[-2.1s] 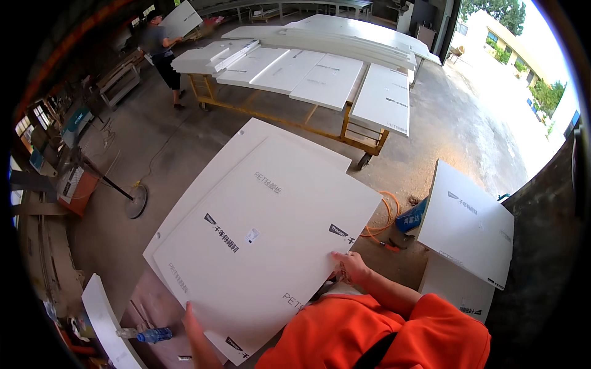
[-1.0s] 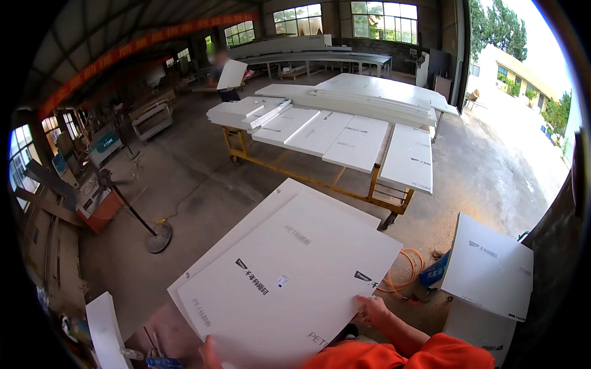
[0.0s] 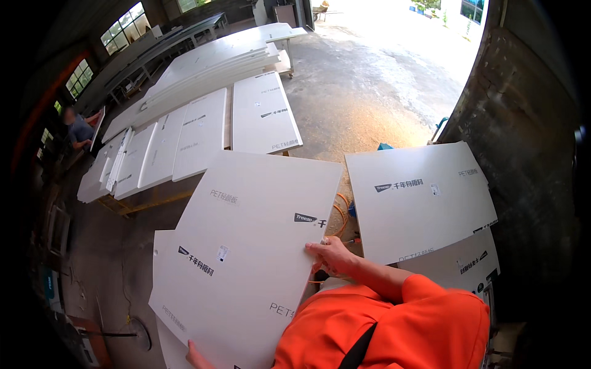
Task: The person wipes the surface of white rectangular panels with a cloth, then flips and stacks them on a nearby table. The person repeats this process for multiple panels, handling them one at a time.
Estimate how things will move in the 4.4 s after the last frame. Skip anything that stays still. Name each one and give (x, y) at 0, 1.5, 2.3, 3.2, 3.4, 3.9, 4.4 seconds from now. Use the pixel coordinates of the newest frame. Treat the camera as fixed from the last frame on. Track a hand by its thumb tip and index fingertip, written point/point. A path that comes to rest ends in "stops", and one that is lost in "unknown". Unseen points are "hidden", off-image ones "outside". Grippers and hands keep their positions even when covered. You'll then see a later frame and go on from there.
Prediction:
white panel with printed logos: (235, 256) (401, 185) stops
off-white wiping cloth: hidden (392, 220) (229, 278) (212, 245) (244, 240) (248, 248) (193, 242)
left hand: (196, 336)/(204, 337) (329, 254)/(321, 252) (224, 349)/(212, 351) stops
right hand: (308, 244)/(310, 253) (390, 220)/(386, 213) (228, 281)/(220, 266) (210, 243)/(206, 223) (237, 233)/(242, 214) (242, 253)/(249, 229) (189, 245)/(188, 223)

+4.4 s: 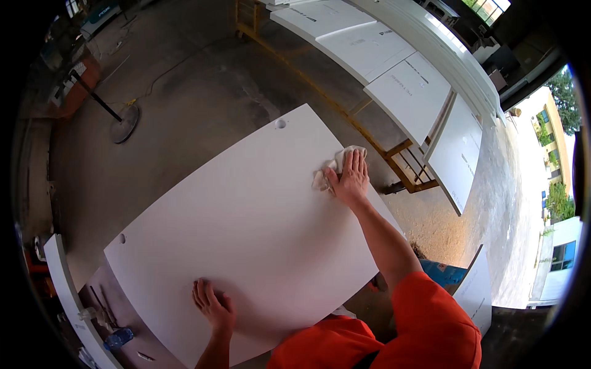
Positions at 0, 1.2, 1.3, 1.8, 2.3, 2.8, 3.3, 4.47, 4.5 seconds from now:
off-white wiping cloth: (334, 171) (127, 281) (165, 329) (169, 330) (198, 358) (173, 347) (164, 333) (212, 364) (215, 364)
left hand: (223, 295)/(208, 283) (215, 357)/(199, 358) (215, 356)/(200, 358) (216, 356)/(199, 357) outside outside outside outside/(201, 366) outside/(200, 368)
right hand: (329, 170)/(353, 151) (131, 291)/(115, 268) (170, 337)/(150, 318) (177, 340)/(154, 321) (213, 362)/(187, 352) (183, 360)/(162, 339) (167, 341)/(149, 319) (220, 366)/(201, 356) (224, 366)/(205, 356)

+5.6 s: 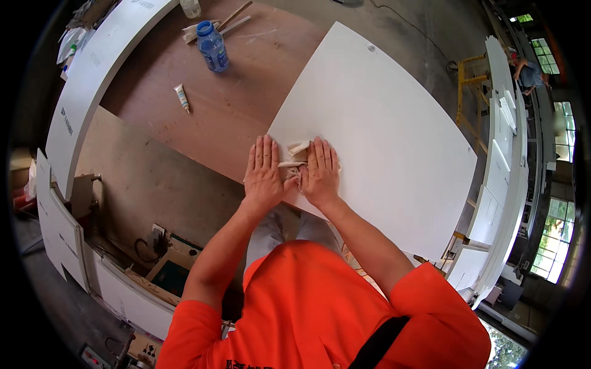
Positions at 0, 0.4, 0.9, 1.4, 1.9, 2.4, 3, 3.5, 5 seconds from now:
white panel with hinge holes and printed logos: (379, 143) (379, 143) (373, 150) (366, 175) (367, 215) (405, 208) (433, 107) (374, 164) (380, 166)
off-white wiping cloth: (298, 161) (403, 221) (435, 234) (416, 270) (449, 297) (504, 292) (486, 217) (451, 213) (267, 185)
left hand: (298, 176)/(275, 144) (278, 177)/(258, 146) (261, 122)/(248, 127) (247, 112)/(229, 123) (202, 151)/(199, 148) (136, 22)/(174, 15) outside/(288, 5) (271, 97)/(252, 112) (220, 190)/(245, 198)
right hand: (299, 168)/(314, 144) (403, 224)/(417, 228) (437, 236)/(442, 240) (422, 275)/(409, 280) (454, 297)/(448, 305) (505, 292)/(505, 294) (491, 216)/(487, 208) (456, 216)/(448, 219) (265, 204)/(276, 175)

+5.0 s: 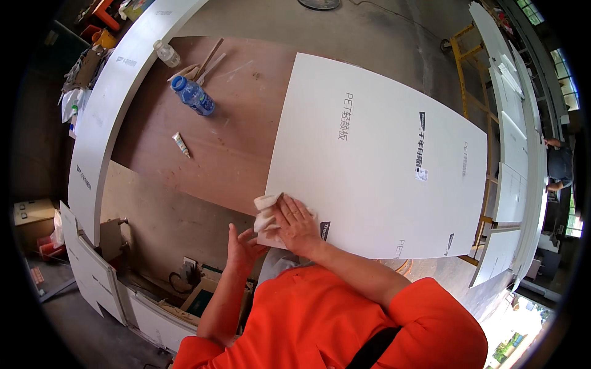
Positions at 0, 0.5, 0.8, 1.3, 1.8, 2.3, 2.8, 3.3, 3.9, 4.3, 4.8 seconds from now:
white panel with hinge holes and printed logos: (388, 161) (388, 161) (388, 161) (388, 161) (400, 160) (402, 159) (434, 159) (484, 182) (505, 195) (507, 188) (498, 188)
off-white wiping cloth: (271, 214) (427, 237) (392, 229) (475, 177) (469, 197) (474, 208) (495, 211) (503, 254) (496, 278) (491, 272) (487, 269)
left hand: (230, 225)/(257, 228) (234, 207)/(237, 207) (359, 162)/(353, 141) (366, 165)/(363, 138) (341, 156)/(320, 141) (300, 113)/(276, 124) (345, 117)/(322, 134) (451, 128)/(433, 135) (502, 116)/(489, 111) (511, 110)/(502, 104) (509, 114)/(501, 108)
right hand: (273, 232)/(277, 204) (419, 244)/(436, 241) (379, 239)/(403, 226) (470, 177)/(478, 179) (469, 200)/(467, 205) (476, 208)/(466, 216) (496, 213)/(487, 221) (504, 254)/(497, 261) (496, 278)/(488, 281) (492, 273)/(485, 274) (487, 270)/(483, 270)

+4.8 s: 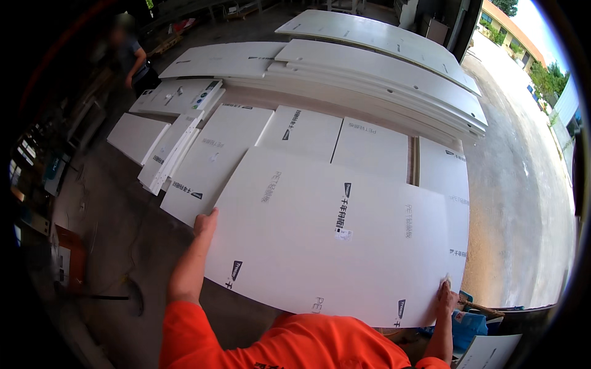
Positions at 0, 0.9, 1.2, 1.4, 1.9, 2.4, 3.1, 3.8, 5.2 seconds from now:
white panel with hinge holes and printed logos: (337, 235) (331, 229) (336, 232) (332, 233) (333, 236) (332, 233) (317, 208) stops
off-white wiping cloth: (445, 281) (437, 285) (435, 286) (433, 282) (433, 282) (433, 280) (417, 279) (421, 281) (409, 283)
left hand: (216, 208)/(209, 221) (211, 242)/(207, 249) (213, 249)/(212, 256) (204, 251)/(205, 255) (217, 258)/(226, 260) (216, 258)/(223, 261) (205, 219)/(211, 221) (231, 229)/(238, 226) (225, 229)/(232, 228)
right hand: (447, 282)/(441, 295) (429, 282)/(425, 288) (435, 286)/(426, 292) (434, 281)/(424, 286) (431, 282)/(425, 291) (432, 281)/(427, 288) (418, 278)/(411, 284) (416, 279)/(411, 284) (410, 281)/(403, 285)

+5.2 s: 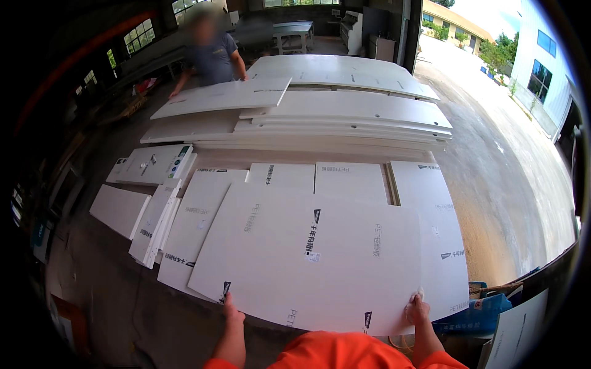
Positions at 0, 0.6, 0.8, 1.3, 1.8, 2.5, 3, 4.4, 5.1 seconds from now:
white panel with hinge holes and printed logos: (309, 254) (312, 252) (317, 241) (326, 160) (330, 119) (331, 115) (342, 130) (367, 260) (369, 267)
off-white wiping cloth: (417, 295) (421, 292) (435, 276) (433, 199) (413, 138) (409, 143) (414, 189) (447, 308) (442, 337)
left hand: (227, 291)/(234, 288) (228, 295)/(230, 285) (230, 287)/(232, 274) (240, 219)/(240, 208) (269, 148)/(271, 147) (276, 140)/(278, 142) (256, 160)/(259, 161) (264, 286)/(266, 273) (313, 297)/(309, 305)
right hand: (417, 294)/(412, 299) (423, 288)/(422, 301) (435, 274)/(434, 288) (435, 195)/(435, 206) (416, 141)/(411, 140) (414, 145)/(411, 145) (415, 179)/(410, 181) (446, 306)/(443, 314) (450, 336)/(445, 337)

